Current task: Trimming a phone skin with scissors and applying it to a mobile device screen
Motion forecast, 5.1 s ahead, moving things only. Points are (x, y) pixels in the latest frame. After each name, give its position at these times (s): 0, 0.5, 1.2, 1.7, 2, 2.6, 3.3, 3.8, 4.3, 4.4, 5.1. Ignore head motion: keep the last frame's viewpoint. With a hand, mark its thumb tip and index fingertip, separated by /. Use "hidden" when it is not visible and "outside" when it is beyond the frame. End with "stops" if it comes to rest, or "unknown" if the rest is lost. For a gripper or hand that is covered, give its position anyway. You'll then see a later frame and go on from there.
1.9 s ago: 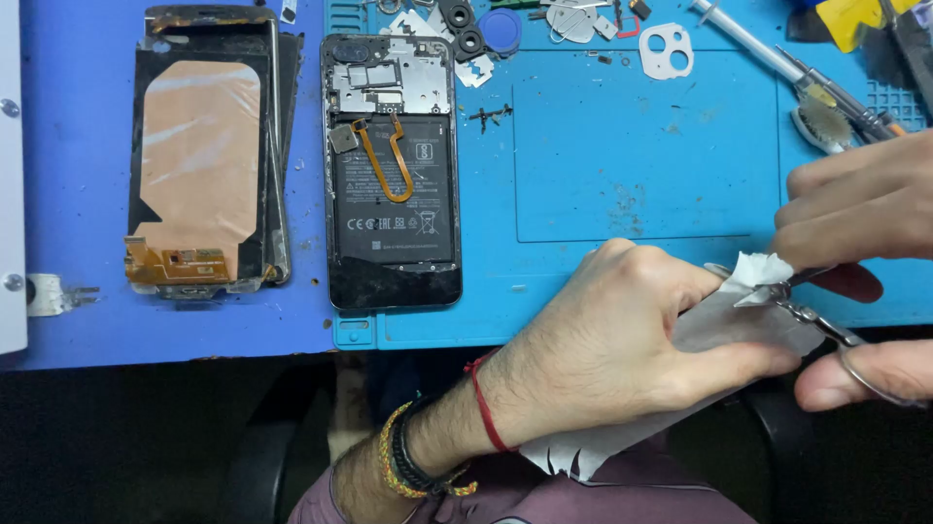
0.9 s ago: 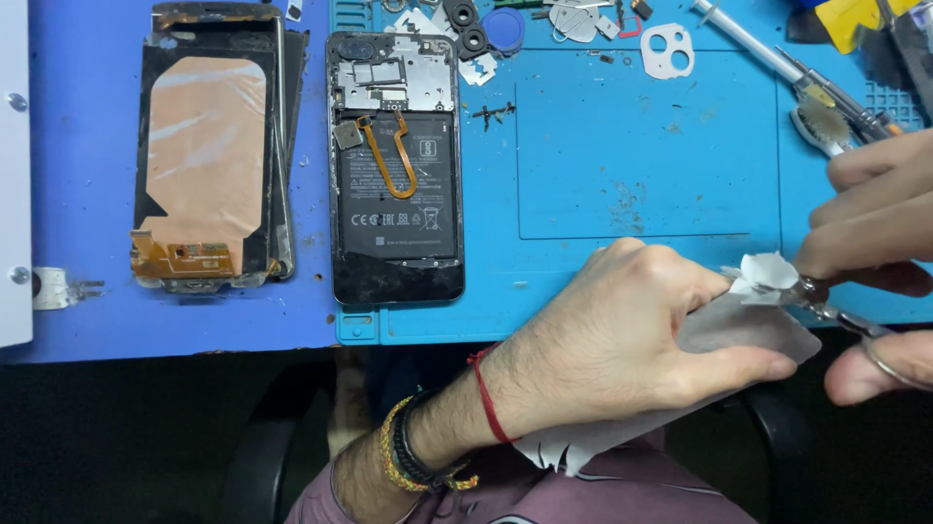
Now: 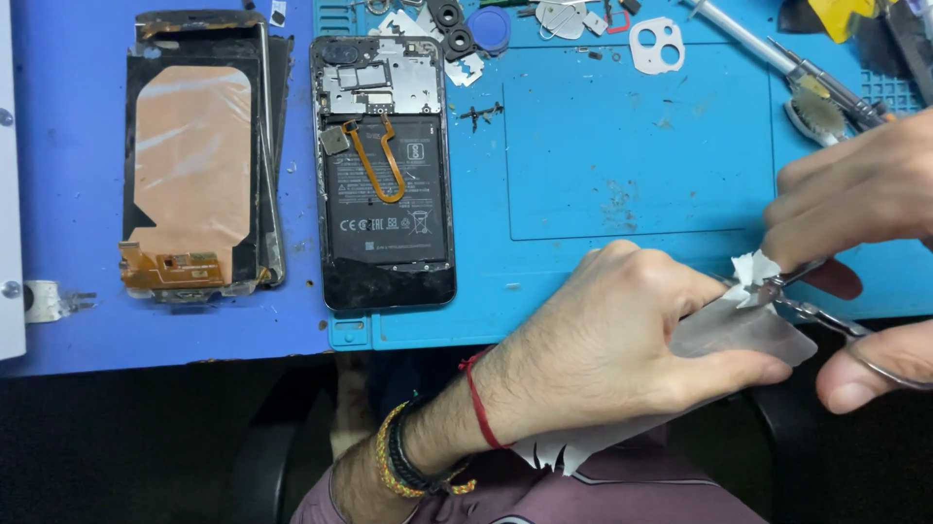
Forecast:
phone screen panel covered in white tape: (700, 344) (699, 344) (694, 352) (695, 356) (696, 355) (686, 388) (710, 380) (705, 392) (689, 378) (697, 375) (675, 191)
small metal scissors: (790, 303) (790, 304) (807, 302) (815, 294) (846, 304) (876, 232) outside (799, 153) (832, 273) (833, 259) (932, 268)
crumpled white tape scrap: hidden hidden hidden hidden (812, 287) (769, 264) (834, 151) (701, 154) (717, 159) stops
left hand: (783, 362)/(671, 361) (779, 363)/(668, 364) (777, 385)/(663, 360) (783, 399)/(688, 381) (783, 387)/(668, 365) (796, 330)/(752, 339) (806, 335)/(674, 347) (806, 348)/(690, 357) (808, 307)/(696, 338) (829, 300)/(724, 324) outside/(755, 13)
right hand: (814, 388)/(832, 310) (798, 394)/(791, 326) (819, 385)/(824, 332) (815, 365)/(795, 245) (825, 368)/(822, 274) (823, 285)/(814, 206) (861, 181)/(868, 147) (762, 184)/(738, 156) (759, 331)/(761, 271) (769, 311)/(765, 269) (826, 288)/(833, 265)

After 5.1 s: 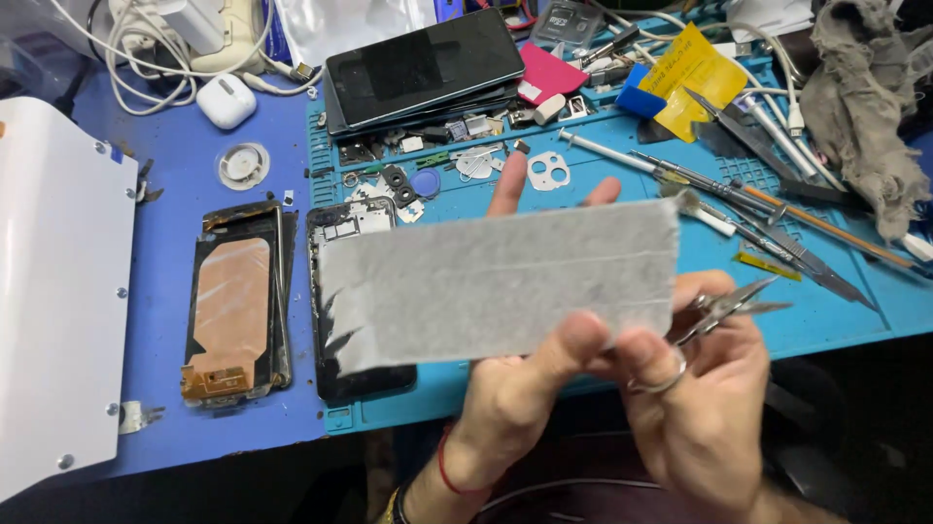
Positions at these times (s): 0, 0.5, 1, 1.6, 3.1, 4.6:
phone screen panel covered in white tape: (499, 287) (509, 321) (500, 308) (509, 305) (515, 301) (526, 306)
small metal scissors: (711, 313) (708, 365) (673, 340) (677, 335) (690, 329) (711, 341)
left hand: (595, 324)/(527, 175) (594, 326)/(599, 275) (565, 306)/(569, 259) (583, 310)/(593, 263) (593, 309)/(606, 265) (601, 322)/(613, 281)
right hand: (637, 338)/(659, 319) (659, 433)/(670, 386) (675, 389)/(665, 400) (633, 392)/(640, 322) (641, 385)/(670, 323) (683, 407)/(613, 260)

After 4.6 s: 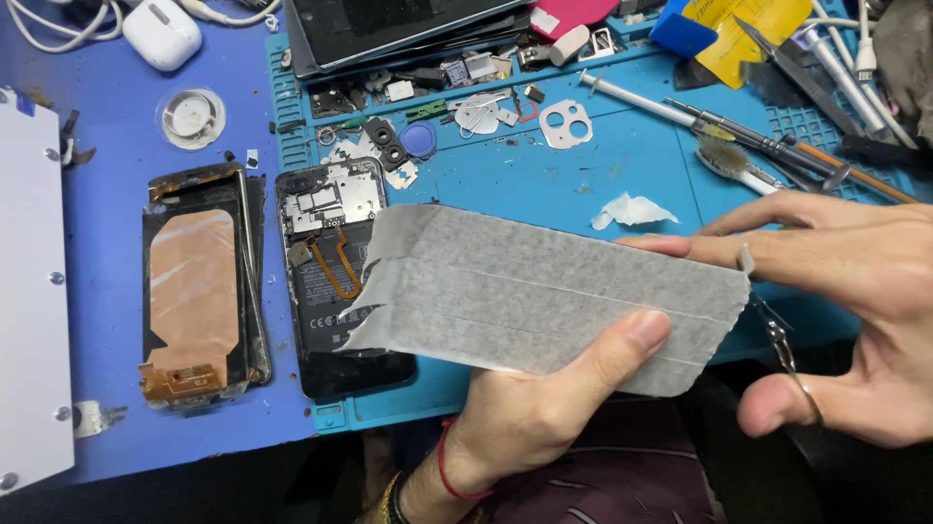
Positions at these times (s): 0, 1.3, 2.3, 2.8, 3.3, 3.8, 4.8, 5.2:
phone screen panel covered in white tape: (551, 298) (548, 294) (546, 293) (549, 294) (543, 294) (535, 297) (547, 297) (593, 385)
small metal scissors: (778, 341) (774, 321) (789, 317) (791, 320) (762, 308) (796, 259) (862, 202) (744, 198)
left hand: (651, 323)/(660, 267) (651, 319)/(670, 259) (648, 320)/(663, 257) (649, 321)/(668, 260) (646, 315)/(656, 255) (632, 316)/(648, 253) (642, 332)/(670, 268) (685, 443)/(733, 392)
right hand: (741, 418)/(652, 237) (740, 411)/(782, 326) (762, 408)/(738, 316) (762, 421)/(757, 327) (719, 395)/(758, 304) (749, 347)/(740, 267) (760, 246)/(752, 216) (698, 192)/(671, 184)

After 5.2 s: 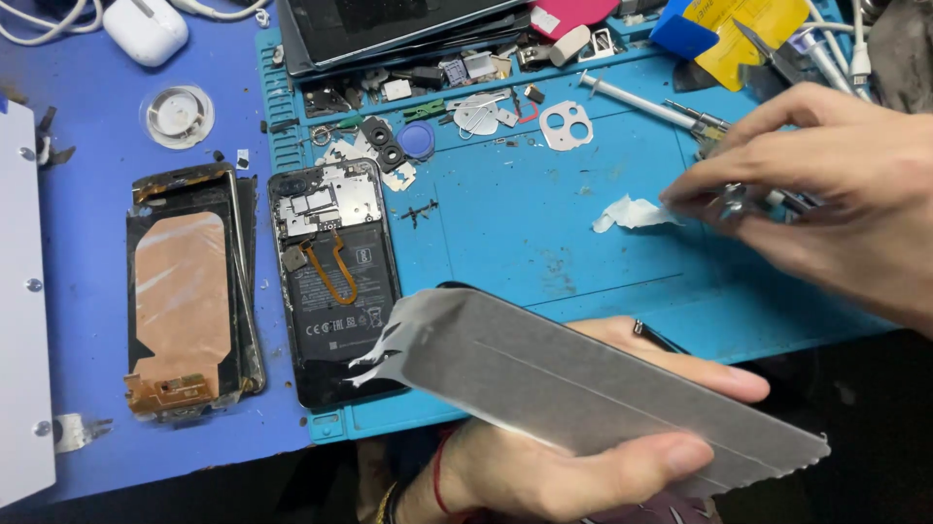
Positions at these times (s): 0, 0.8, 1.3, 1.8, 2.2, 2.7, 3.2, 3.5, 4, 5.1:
phone screen panel covered in white tape: (598, 390) (591, 369) (602, 382) (605, 382) (604, 381) (641, 340) (736, 352) (678, 384) (683, 399) (658, 383)
small metal scissors: (744, 201) (790, 172) (665, 236) (663, 244) (684, 226) (815, 199) (884, 205) (816, 261) (847, 218) (817, 237)
crumpled white tape scrap: (636, 214) (636, 214) (625, 211) (610, 228) (617, 230) hidden hidden hidden hidden hidden
left hand: (693, 448)/(738, 396) (688, 418)/(729, 360) (705, 433)/(745, 371) (691, 433)/(742, 378) (697, 432)/(739, 372) (724, 427)/(745, 305) (662, 334)/(685, 293) (705, 333)/(687, 283) (707, 350)/(705, 326) (683, 323)/(678, 328)
right hand: (698, 195)/(672, 186) (703, 180)/(703, 146) (696, 208)/(647, 207) (677, 221)/(639, 216) (656, 252)/(643, 225) (712, 263)/(688, 217) (778, 261)/(801, 218) (713, 313)/(765, 298) (737, 240)/(773, 301) (713, 278)/(738, 283)

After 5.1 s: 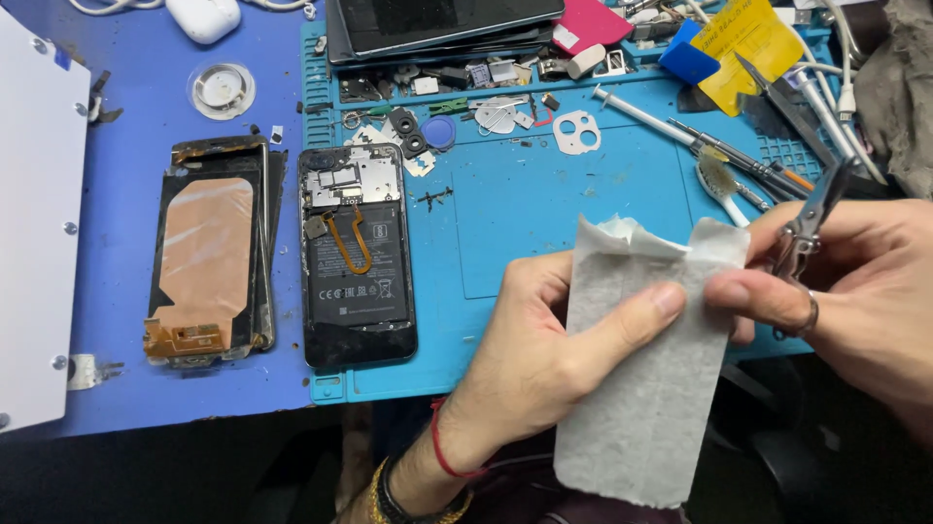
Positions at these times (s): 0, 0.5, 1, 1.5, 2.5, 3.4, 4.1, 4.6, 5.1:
phone screen panel covered in white tape: (646, 367) (618, 367) (624, 367) (626, 371) (630, 380) (639, 383) stops
small metal scissors: (799, 245) (783, 335) (726, 318) (731, 322) (770, 344) (766, 342) (770, 328) (780, 304) (781, 342)
left hand: (672, 300)/(668, 311) (631, 284)/(614, 330) (643, 293)/(654, 305) (650, 300)/(643, 330) (661, 313)/(667, 321) (673, 322)/(684, 313) (667, 316)/(677, 315) (664, 322)/(663, 335) (671, 323)/(668, 344)
right hand: (704, 277)/(726, 285) (736, 406)/(773, 353) (667, 413)/(785, 340) (670, 417)/(791, 343) (722, 449)/(743, 324) (726, 452)/(739, 335) (735, 431)/(819, 348) (745, 416)/(732, 276) (760, 459)/(746, 360)

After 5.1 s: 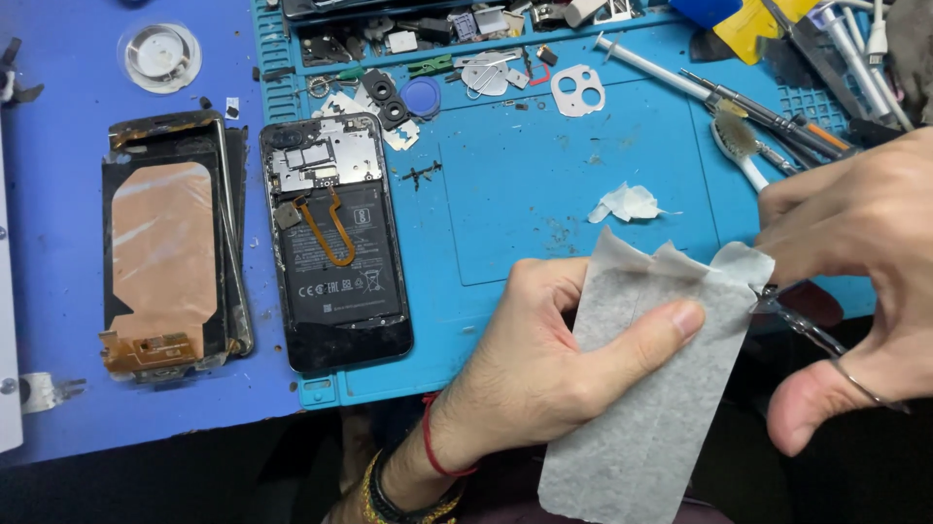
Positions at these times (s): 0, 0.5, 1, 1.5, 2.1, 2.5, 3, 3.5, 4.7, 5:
small metal scissors: (795, 319) (800, 320) (801, 314) (800, 289) (822, 319) (799, 304) (794, 307) (780, 320) (803, 298) (807, 277)
left hand: (689, 316)/(683, 337) (694, 324)/(691, 343) (695, 324)/(701, 327) (692, 317)/(670, 347) (693, 315)/(652, 355) (690, 313)/(636, 352) (688, 307)/(704, 296) (699, 311)/(689, 329) (692, 311)/(695, 297) (698, 311)/(659, 329)
right hand: (772, 442)/(755, 337) (761, 435)/(843, 300) (763, 436)/(800, 314) (781, 396)/(824, 309) (836, 452)/(823, 353) (754, 417)/(796, 292) (740, 408)/(826, 289) (728, 419)/(772, 293) (770, 407)/(818, 288) (765, 356)/(830, 281)

